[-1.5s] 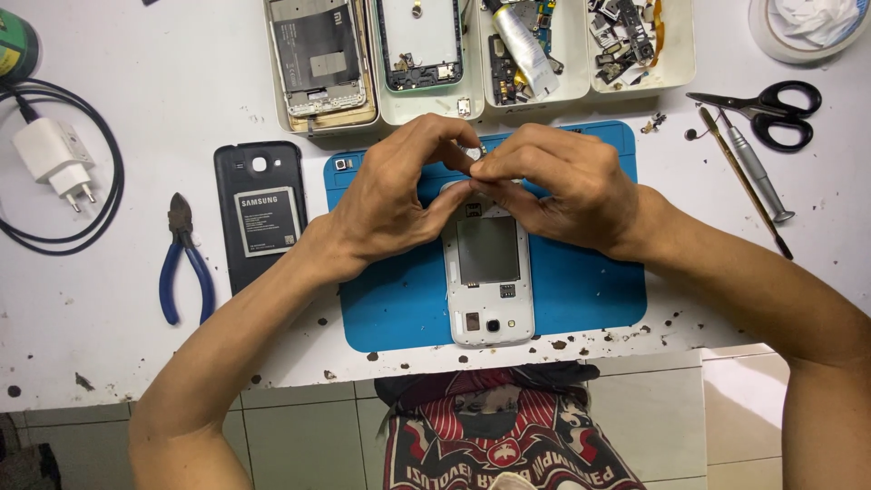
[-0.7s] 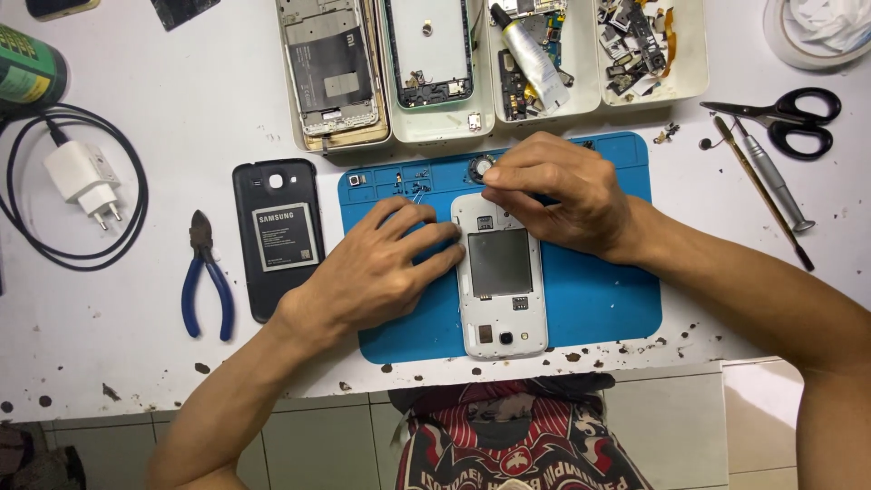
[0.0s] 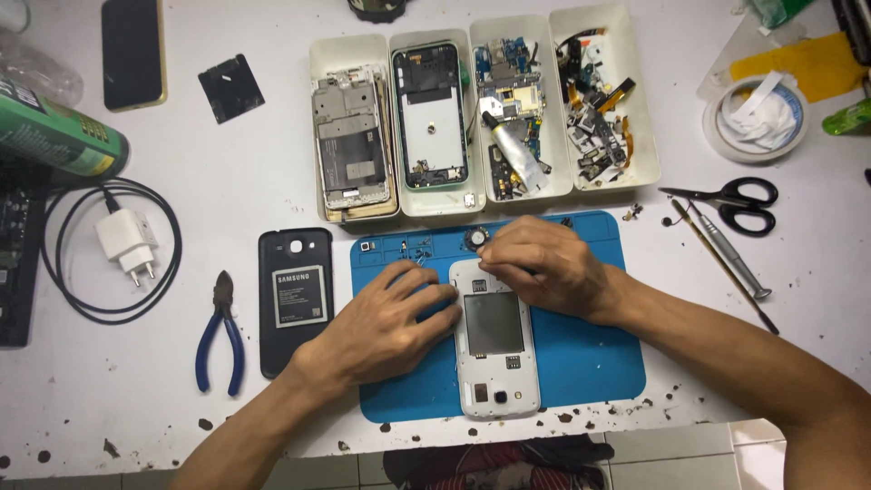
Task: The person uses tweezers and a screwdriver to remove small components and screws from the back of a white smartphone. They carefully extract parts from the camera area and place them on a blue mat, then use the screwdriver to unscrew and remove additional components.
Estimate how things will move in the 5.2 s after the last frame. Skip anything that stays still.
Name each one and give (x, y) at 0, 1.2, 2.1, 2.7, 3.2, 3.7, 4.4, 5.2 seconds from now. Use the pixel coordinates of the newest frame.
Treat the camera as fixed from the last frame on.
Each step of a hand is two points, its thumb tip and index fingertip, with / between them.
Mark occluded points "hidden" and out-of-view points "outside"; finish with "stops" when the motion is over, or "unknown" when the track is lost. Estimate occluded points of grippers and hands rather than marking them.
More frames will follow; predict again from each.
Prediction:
left hand: (453, 321)/(459, 311) (459, 329)/(459, 310) (457, 323)/(458, 308) (455, 321)/(456, 308) (456, 322)/(457, 309) (457, 323)/(458, 309) (460, 339)/(459, 310) (459, 340)/(456, 311)

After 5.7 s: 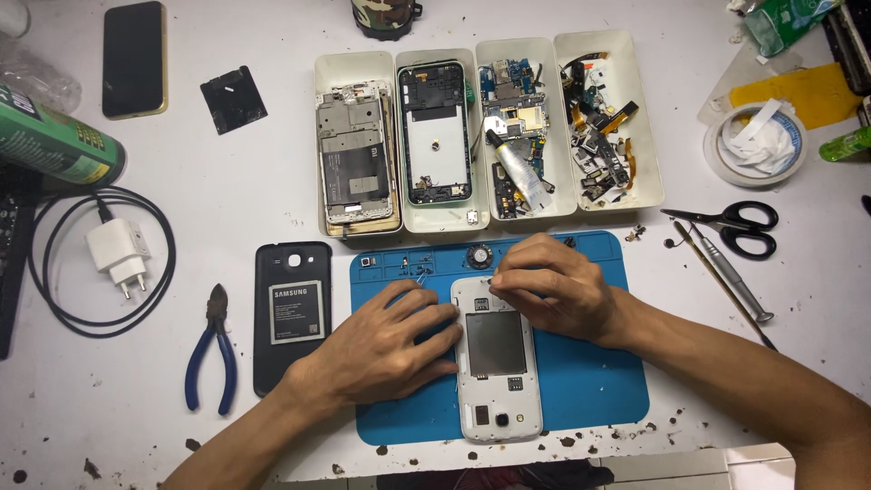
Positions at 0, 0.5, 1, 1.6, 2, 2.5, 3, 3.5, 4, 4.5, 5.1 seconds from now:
black fine-tipped tweezers: (419, 280) (419, 280) (419, 280) (419, 280) (419, 280) (417, 286) (417, 298) (438, 292) (453, 290) stops
left hand: (464, 363)/(456, 330) (465, 365)/(457, 331) (465, 369)/(458, 332) (464, 365)/(461, 332) (462, 362)/(458, 332) (406, 294)/(414, 284) (411, 305)/(404, 303) (415, 296)/(432, 282) (420, 294)/(441, 286) stops

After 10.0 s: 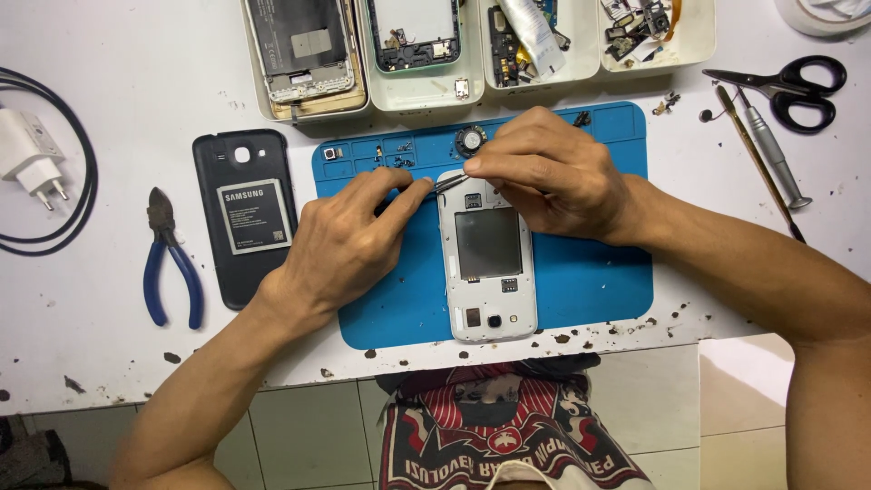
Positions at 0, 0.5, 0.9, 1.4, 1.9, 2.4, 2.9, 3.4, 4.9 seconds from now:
black fine-tipped tweezers: (440, 186) (439, 186) (439, 187) (441, 186) (440, 187) (424, 177) (423, 171) (409, 175) (417, 172)
left hand: (391, 191)/(425, 182) (389, 193)/(425, 182) (389, 193)/(425, 182) (389, 192)/(425, 183) (396, 194)/(425, 183) (394, 183)/(411, 175) (384, 178)/(408, 166) (378, 187)/(409, 184) (424, 211)/(418, 197)

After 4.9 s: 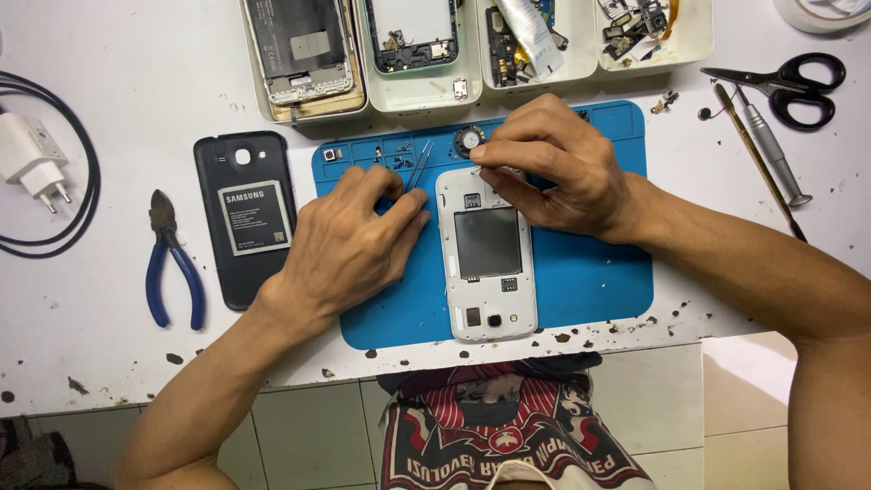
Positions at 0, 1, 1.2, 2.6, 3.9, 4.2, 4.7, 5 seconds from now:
left hand: (423, 210)/(417, 197) (455, 235)/(457, 182) (455, 235)/(457, 181) (467, 242)/(468, 184) (472, 249)/(466, 183) stops

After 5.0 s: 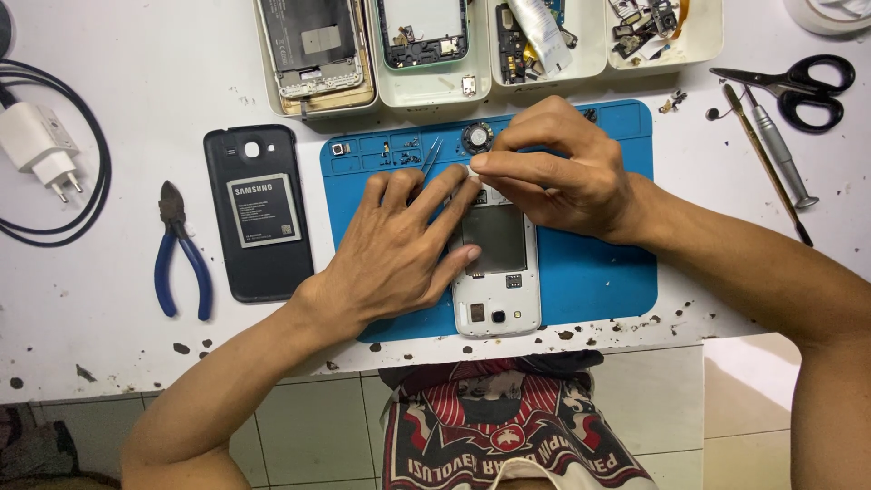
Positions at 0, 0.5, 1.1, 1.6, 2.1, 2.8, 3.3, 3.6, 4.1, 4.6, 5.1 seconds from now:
black fine-tipped tweezers: (429, 159) (429, 159) (429, 159) (429, 159) (429, 159) (429, 159) (429, 159) (429, 159) (429, 159) (416, 184) (424, 176)
small dark precision screwdriver: hidden hidden hidden hidden hidden hidden hidden hidden hidden (529, 147) (511, 163)
left hand: (480, 250)/(477, 178) (482, 247)/(474, 180) (482, 247)/(474, 180) (481, 250)/(476, 178) (482, 248)/(473, 181) (481, 249)/(478, 176) (481, 247)/(472, 183) (480, 248)/(474, 178) (447, 222)/(433, 169) (403, 204)/(381, 203) (396, 186)/(393, 179)
right hand: (486, 172)/(478, 161) (485, 170)/(484, 165) (485, 169)/(480, 158) (486, 171)/(481, 157) (487, 169)/(480, 161) (483, 176)/(475, 165) (491, 168)/(475, 154) (485, 171)/(473, 157) (486, 168)/(474, 152) (487, 179)/(476, 151) (492, 165)/(482, 126)

